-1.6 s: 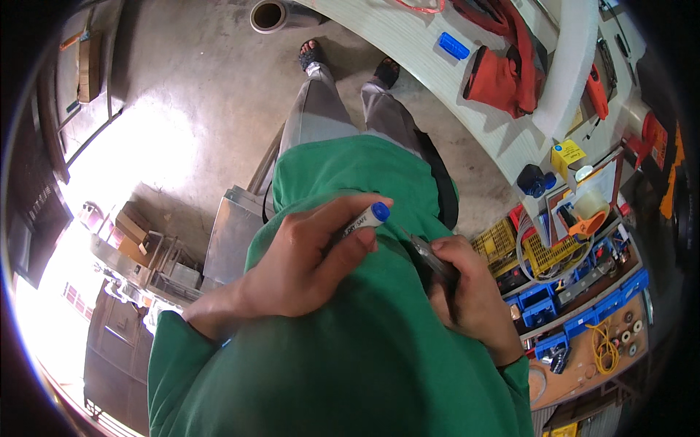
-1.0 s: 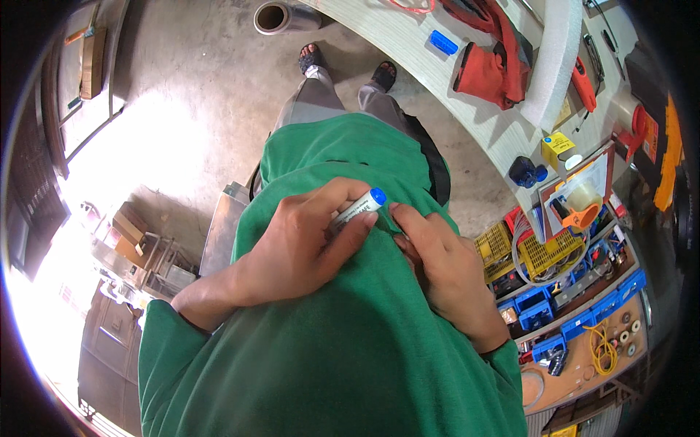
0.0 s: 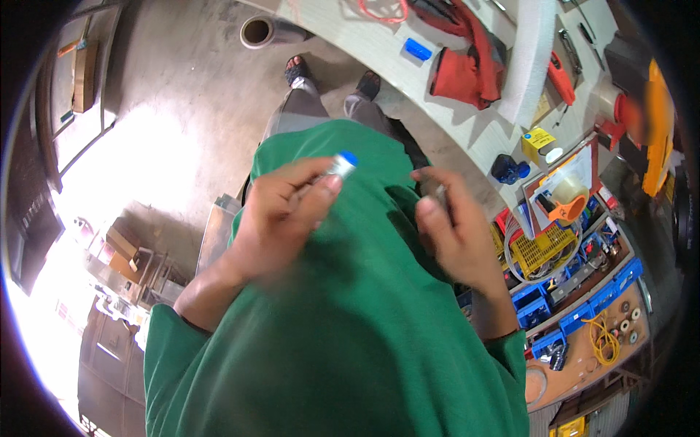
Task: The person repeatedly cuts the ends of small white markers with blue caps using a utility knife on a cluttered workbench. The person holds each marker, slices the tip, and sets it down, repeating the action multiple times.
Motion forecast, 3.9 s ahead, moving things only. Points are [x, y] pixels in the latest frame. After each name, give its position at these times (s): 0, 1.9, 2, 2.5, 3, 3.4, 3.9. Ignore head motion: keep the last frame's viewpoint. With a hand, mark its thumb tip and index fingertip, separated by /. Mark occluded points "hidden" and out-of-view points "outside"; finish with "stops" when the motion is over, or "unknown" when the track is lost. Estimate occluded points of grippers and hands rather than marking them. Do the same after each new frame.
white marker with blue end: [326, 178] [309, 209] [309, 216] [311, 216] [310, 215] [314, 197] [324, 144]
clear and green utility knife: [442, 199] [394, 208] [387, 220] [354, 207] hidden hidden hidden
left hand: [341, 188]/[346, 175] [323, 207]/[335, 188] [319, 215]/[331, 200] [327, 219]/[332, 200] [327, 216]/[330, 194] [322, 204]/[318, 183] [326, 157]/[328, 141]
right hand: [425, 196]/[413, 179] [382, 228]/[380, 177] [374, 236]/[370, 194] [356, 224]/[350, 201] [367, 227]/[351, 199] [369, 216]/[347, 184] [355, 162]/[356, 135]

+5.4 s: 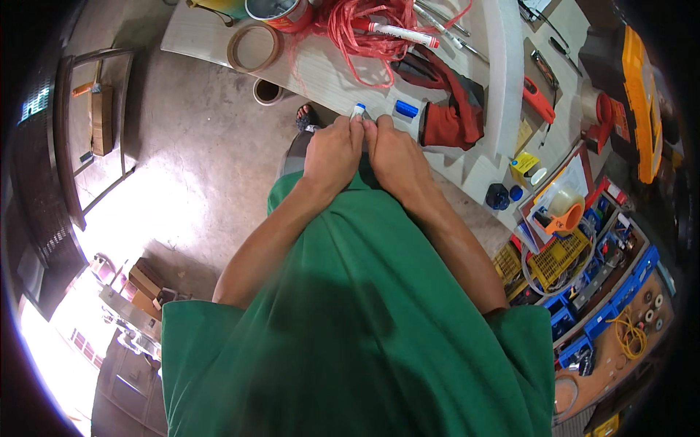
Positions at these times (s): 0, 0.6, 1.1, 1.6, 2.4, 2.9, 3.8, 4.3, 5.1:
left hand: [360, 122]/[349, 132] [358, 115]/[353, 127] [360, 113]/[353, 124] [358, 114]/[352, 123] [355, 120]/[341, 123] [354, 125]/[339, 126] [350, 133]/[340, 131] [354, 126]/[342, 126] [352, 126]/[341, 128]
right hand: [366, 123]/[382, 134] [364, 117]/[380, 128] [363, 115]/[379, 125] [361, 115]/[378, 125] [360, 118]/[375, 130] [363, 119]/[379, 133] [362, 118]/[377, 137] [363, 111]/[377, 132] [360, 109]/[376, 128]

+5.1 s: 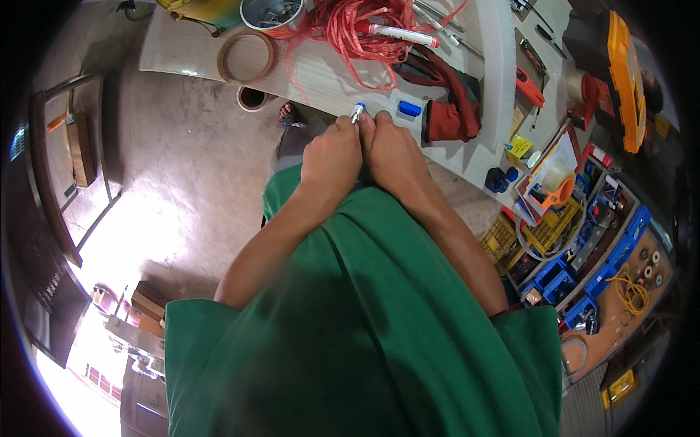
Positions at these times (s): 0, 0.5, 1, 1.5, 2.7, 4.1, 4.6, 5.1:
white marker with blue end: [355, 115] [355, 162] [369, 195] [371, 214] [354, 133] [366, 131] [373, 129] [380, 129]
clear and green utility knife: hidden [398, 138] [426, 179] [436, 184] hidden hidden hidden hidden
left hand: [353, 132]/[342, 136] [348, 168]/[361, 173] [362, 202]/[373, 197] [384, 222]/[375, 204] [359, 132]/[349, 143] [366, 143]/[349, 147] [374, 141]/[357, 145] [373, 144]/[363, 147]
right hand: [363, 117]/[377, 132] [402, 140]/[391, 149] [390, 181]/[382, 171] [404, 185]/[387, 182] [366, 139]/[376, 152] [373, 133]/[385, 154] [376, 132]/[390, 155] [379, 132]/[397, 155]

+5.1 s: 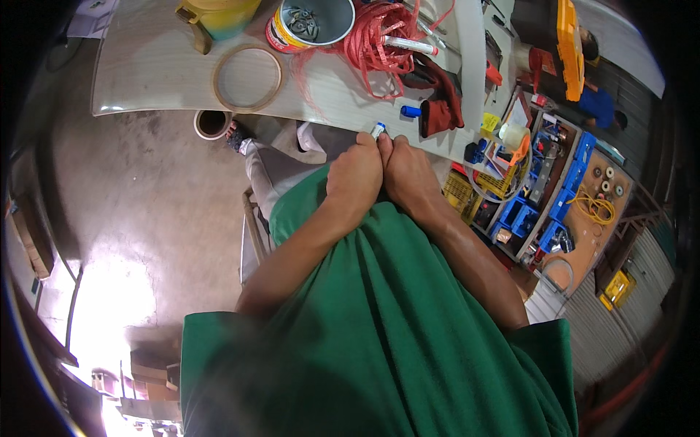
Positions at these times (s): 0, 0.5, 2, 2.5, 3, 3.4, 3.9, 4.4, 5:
white marker with blue end: [376, 132] [371, 154] [407, 151] [379, 160] [375, 164] [361, 152] [399, 155] [449, 188] [461, 208]
clear and green utility knife: hidden hidden [443, 151] [429, 148] [439, 147] [422, 141] [433, 153] [474, 170] [498, 190]
left hand: [375, 148]/[362, 153] [377, 163]/[360, 170] [419, 154]/[407, 152] [391, 158]/[367, 189] [398, 162]/[371, 164] [365, 163]/[366, 118] [402, 166]/[394, 150] [455, 197]/[448, 188] [467, 209]/[456, 212]
right hand: [383, 136]/[395, 152] [438, 150]/[442, 149] [454, 142]/[432, 138] [436, 164]/[421, 131] [446, 165]/[433, 140] [428, 155]/[417, 139] [436, 178]/[427, 144] [473, 200]/[468, 159] [497, 212]/[475, 172]

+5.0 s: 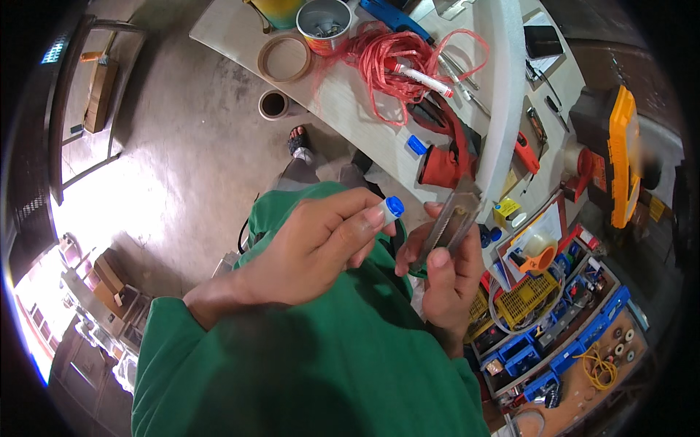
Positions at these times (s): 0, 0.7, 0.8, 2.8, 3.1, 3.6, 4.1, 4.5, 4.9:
white marker with blue end: [382, 216] [345, 138] [345, 139] [349, 145] [364, 130] [352, 141] [353, 140] [363, 128] [356, 131]
clear and green utility knife: [448, 231] [400, 176] [400, 176] [393, 158] [396, 142] [394, 153] [395, 150] [393, 150] [394, 132]
left hand: [377, 208]/[384, 230] [361, 145]/[363, 125] [360, 145]/[363, 126] [352, 154]/[361, 135] [366, 140]/[361, 138] [352, 153]/[360, 131] [357, 149]/[358, 128] [363, 142]/[357, 126] [366, 146]/[359, 137]
right hand: [433, 251]/[430, 203] [398, 199]/[402, 173] [396, 195]/[401, 169] [394, 183]/[393, 141] [400, 184]/[394, 142] [403, 178]/[393, 134] [404, 172]/[394, 129] [400, 174]/[394, 129] [409, 178]/[395, 135]

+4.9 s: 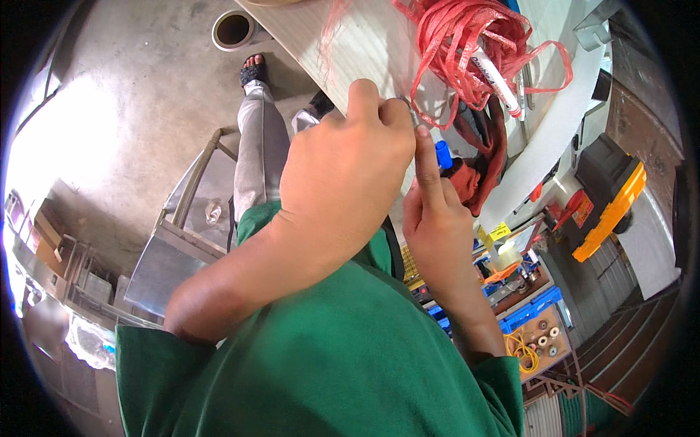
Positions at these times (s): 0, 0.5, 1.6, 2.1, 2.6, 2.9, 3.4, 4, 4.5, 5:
white marker with blue end: [368, 112] [352, 115] [377, 104] [360, 110] [351, 117] [345, 115] [347, 109] [352, 114] stops
clear and green utility knife: [416, 122] [421, 160] [413, 151] [405, 155] [421, 163] [417, 173] [410, 150] [403, 137] [407, 140] [407, 142]
left hand: [376, 139]/[370, 124] [378, 129]/[360, 125] [359, 127]/[354, 121] [364, 131]/[355, 125] [365, 120]/[354, 107] [363, 117]/[349, 104] [363, 112]/[349, 99] [373, 117]/[360, 103] [374, 118]/[361, 106] [376, 118]/[363, 108]
right hand: [417, 189]/[421, 132] [414, 190]/[433, 142] [415, 185]/[422, 128] [408, 193]/[417, 137] [426, 190]/[419, 138] [419, 217]/[426, 147] [410, 186]/[417, 141] [398, 171]/[417, 143] [397, 173]/[420, 143] [396, 173]/[423, 144]

